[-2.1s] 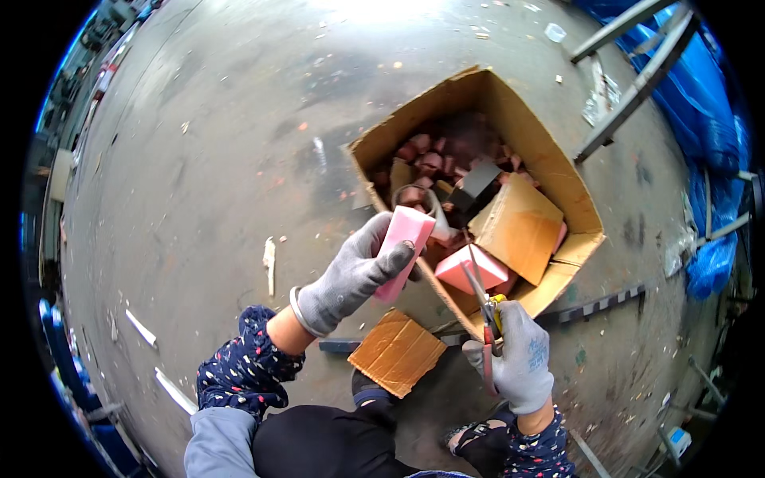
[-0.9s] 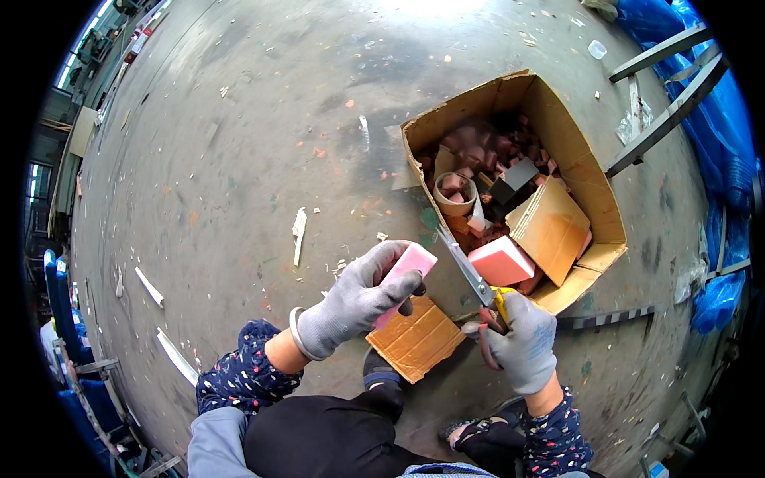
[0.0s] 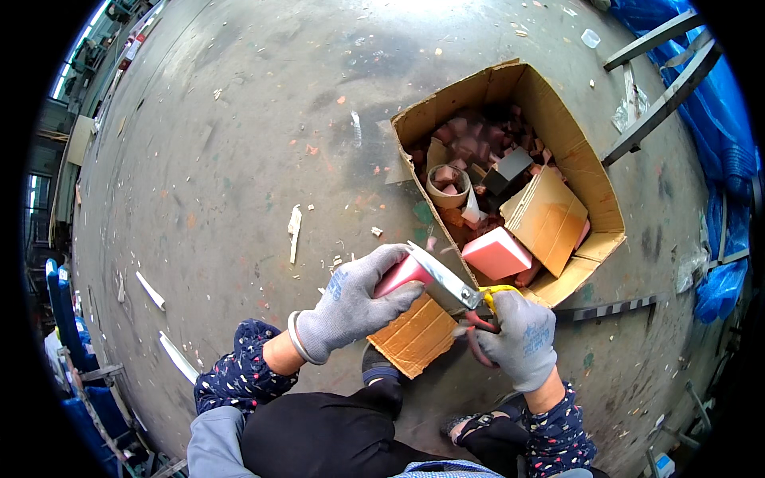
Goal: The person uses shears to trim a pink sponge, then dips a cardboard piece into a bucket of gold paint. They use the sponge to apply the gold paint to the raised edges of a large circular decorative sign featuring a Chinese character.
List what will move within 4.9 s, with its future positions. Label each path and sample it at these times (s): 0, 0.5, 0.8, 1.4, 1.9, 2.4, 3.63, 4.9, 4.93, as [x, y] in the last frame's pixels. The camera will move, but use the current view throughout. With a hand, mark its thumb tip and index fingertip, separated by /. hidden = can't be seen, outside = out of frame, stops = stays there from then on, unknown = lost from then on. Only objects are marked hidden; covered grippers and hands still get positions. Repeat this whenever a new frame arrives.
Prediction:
shears with yellow and red handles: [472, 299] [482, 300] [477, 304] [482, 302] [476, 303] [493, 281] [481, 299] [462, 306] [462, 307]
right hand: [466, 327]/[488, 299] [465, 331]/[491, 301] [476, 322]/[484, 304] [469, 333]/[496, 301] [471, 332]/[492, 304] [464, 312]/[480, 299] [466, 329]/[489, 296] [463, 337]/[482, 302] [461, 337]/[482, 303]

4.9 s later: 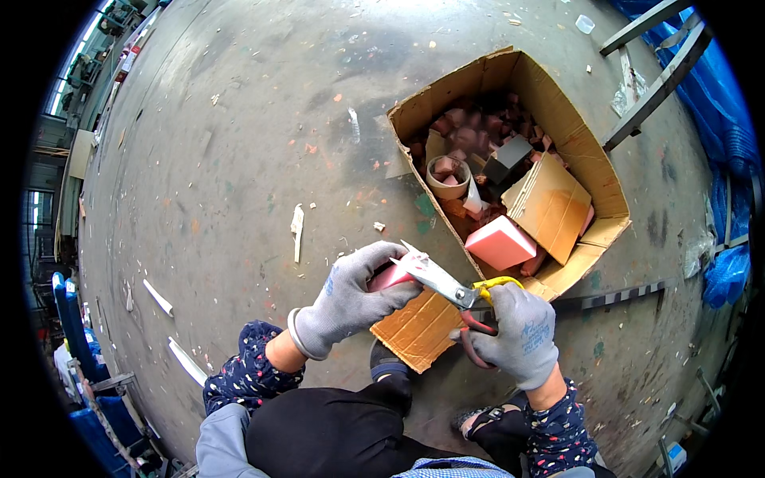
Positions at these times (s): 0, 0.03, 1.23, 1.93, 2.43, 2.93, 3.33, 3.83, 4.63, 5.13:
trimmed pink sponge strip: [396, 275] [396, 275] [407, 273] [406, 277] [389, 262] [421, 289] [537, 369] [611, 363] [492, 414] hidden
shears with yellow and red handles: [466, 298] [466, 298] [472, 298] [473, 303] [544, 225] [541, 217] stops
gold-painted cardboard square: [418, 329] [418, 329] [418, 329] [418, 329] [418, 329] [418, 329] [424, 324] [368, 278] [568, 333] hidden
left hand: [413, 289]/[411, 259] [415, 289]/[411, 260] [408, 288]/[412, 253] [421, 297]/[419, 257] [401, 277]/[401, 242] [416, 280]/[426, 261] [404, 325]/[393, 294] [333, 280]/[335, 262] [510, 344]/[491, 308] unknown
right hand: [468, 328]/[486, 292] [466, 328]/[486, 293] [466, 331]/[488, 299] [457, 340]/[479, 300] [541, 253]/[560, 241] [417, 315]/[429, 272] [531, 389]/[541, 361] [591, 402]/[614, 354] [501, 430]/[501, 419] unknown

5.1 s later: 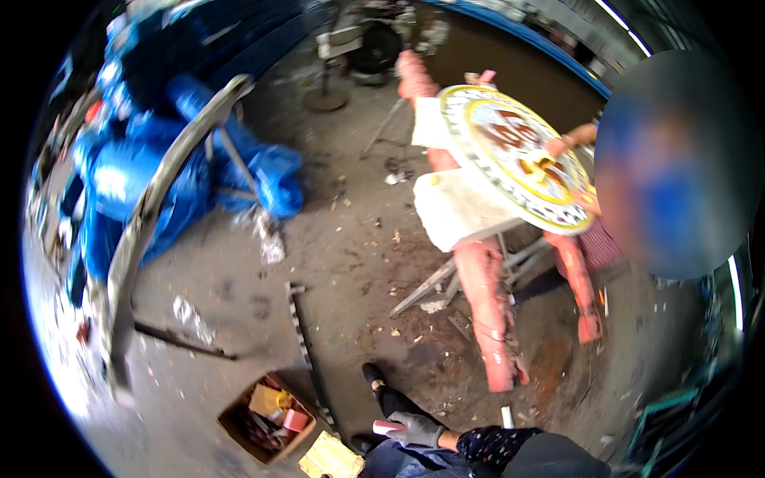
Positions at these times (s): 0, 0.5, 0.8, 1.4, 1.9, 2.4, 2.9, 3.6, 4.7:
trimmed pink sponge strip: [387, 428] [435, 393] [496, 423] [548, 425] [610, 385] [642, 356] [658, 297] [641, 221] [588, 164]
gold-painted cardboard square: [331, 459] [407, 389] [512, 372] [599, 391] [665, 392] [671, 325] [678, 272] [648, 193] [587, 143]
left hand: [326, 475]/[329, 469] [344, 406]/[343, 392] [433, 382]/[432, 372] [535, 391]/[530, 386] [629, 395]/[618, 399] [645, 331]/[641, 338] [659, 280]/[653, 284] [636, 205]/[631, 209] [582, 162]/[577, 164]
right hand: [388, 433]/[391, 423] [435, 403]/[436, 386] [493, 436]/[498, 413] [546, 437]/[557, 423] [614, 428]/[618, 418] [643, 368]/[643, 361] [662, 315]/[658, 315] [648, 202]/[642, 202] [579, 149]/[577, 151]

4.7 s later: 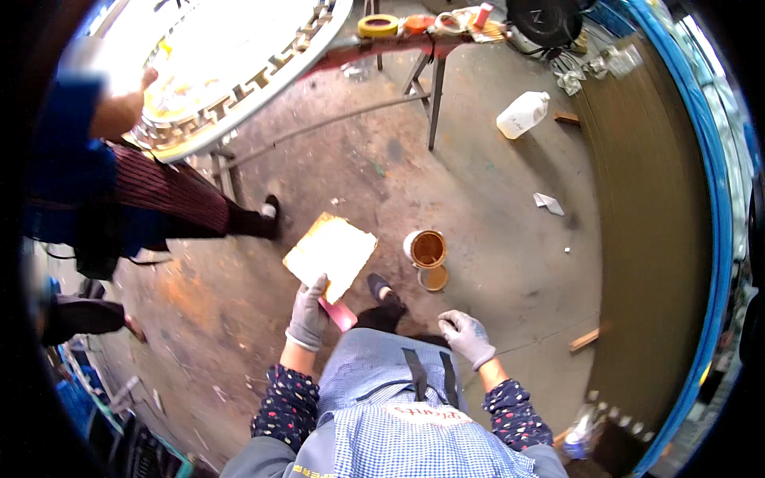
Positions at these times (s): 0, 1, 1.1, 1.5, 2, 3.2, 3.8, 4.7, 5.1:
trimmed pink sponge strip: [338, 313] [397, 288] [396, 287] [399, 287] [398, 290] [395, 294] [396, 296] [394, 300] [397, 305]
gold-painted cardboard square: [330, 256] [377, 268] [376, 269] [377, 268] [381, 268] [374, 272] [375, 273] [382, 273] [398, 275]
gold-coated hooked stirring stick: hidden hidden hidden [426, 257] [424, 253] hidden [419, 260] [439, 255] [446, 278]
left hand: [323, 272]/[328, 264] [380, 276]/[382, 276] [379, 275]/[381, 275] [381, 276]/[382, 275] [386, 276]/[385, 276] [381, 281]/[378, 282] [381, 282]/[379, 283] [385, 286]/[383, 283] [393, 290]/[393, 285]
right hand: [440, 321]/[442, 317] [424, 266]/[428, 264] [423, 265]/[427, 263] [423, 256]/[431, 253] [425, 256]/[428, 257] [413, 257]/[421, 259] [416, 255]/[423, 255] [462, 257]/[462, 262] [463, 269]/[474, 279]

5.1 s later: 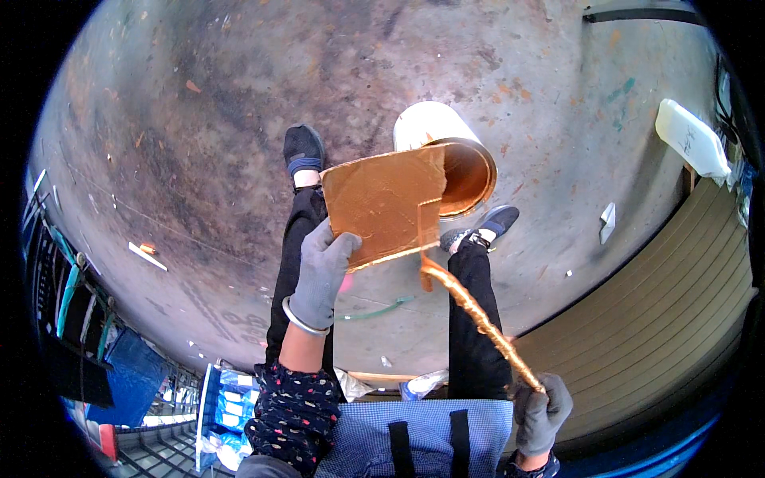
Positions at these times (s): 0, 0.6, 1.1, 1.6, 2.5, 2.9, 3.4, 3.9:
gold-painted cardboard square: [384, 206] [400, 215] [403, 214] [402, 215] [365, 204] [384, 208] [393, 213] [393, 214]
gold-coated hooked stirring stick: [482, 319] [476, 305] [490, 298] [494, 296] [469, 181] [499, 298] [492, 300] [518, 286]
left hand: [352, 239]/[360, 220] [360, 243]/[371, 230] [361, 240]/[372, 229] [362, 242]/[372, 230] [334, 241]/[343, 231] [348, 242]/[358, 227] [355, 244]/[364, 232] [354, 243]/[363, 237]
right hand: [539, 392]/[524, 379] [522, 383]/[514, 369] [539, 371]/[520, 364] [542, 368]/[524, 360] [480, 198]/[481, 200] [558, 362]/[539, 353] [546, 372]/[526, 360] [564, 351]/[540, 345]

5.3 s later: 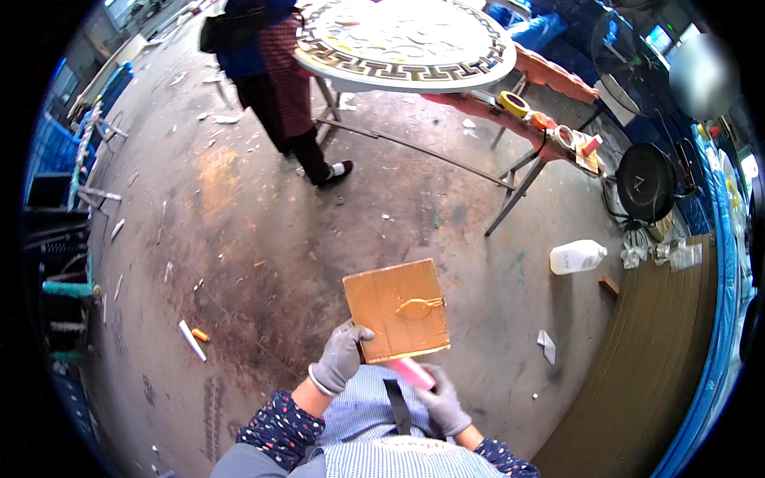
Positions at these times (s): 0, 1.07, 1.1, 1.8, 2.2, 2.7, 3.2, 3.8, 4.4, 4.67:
trimmed pink sponge strip: [414, 373] [231, 431] [218, 419] [107, 277] [96, 185] [109, 129] [140, 69] [198, 7] outside outside
gold-painted cardboard square: [397, 311] [230, 379] [218, 375] [126, 300] [114, 218] [119, 145] [142, 85] [199, 21] outside outside
left hand: [368, 333]/[379, 322] [222, 407]/[223, 385] [212, 404]/[214, 383] [125, 327]/[128, 315] [108, 247]/[112, 242] [109, 161]/[114, 156] [130, 95]/[137, 90] [186, 25]/[196, 23] outside outside
right hand: [413, 385]/[421, 366] [232, 435]/[219, 422] [219, 424]/[208, 410] [110, 285]/[104, 272] [96, 196]/[95, 184] [110, 132]/[110, 123] [138, 73]/[142, 66] [194, 10]/[201, 5] outside outside

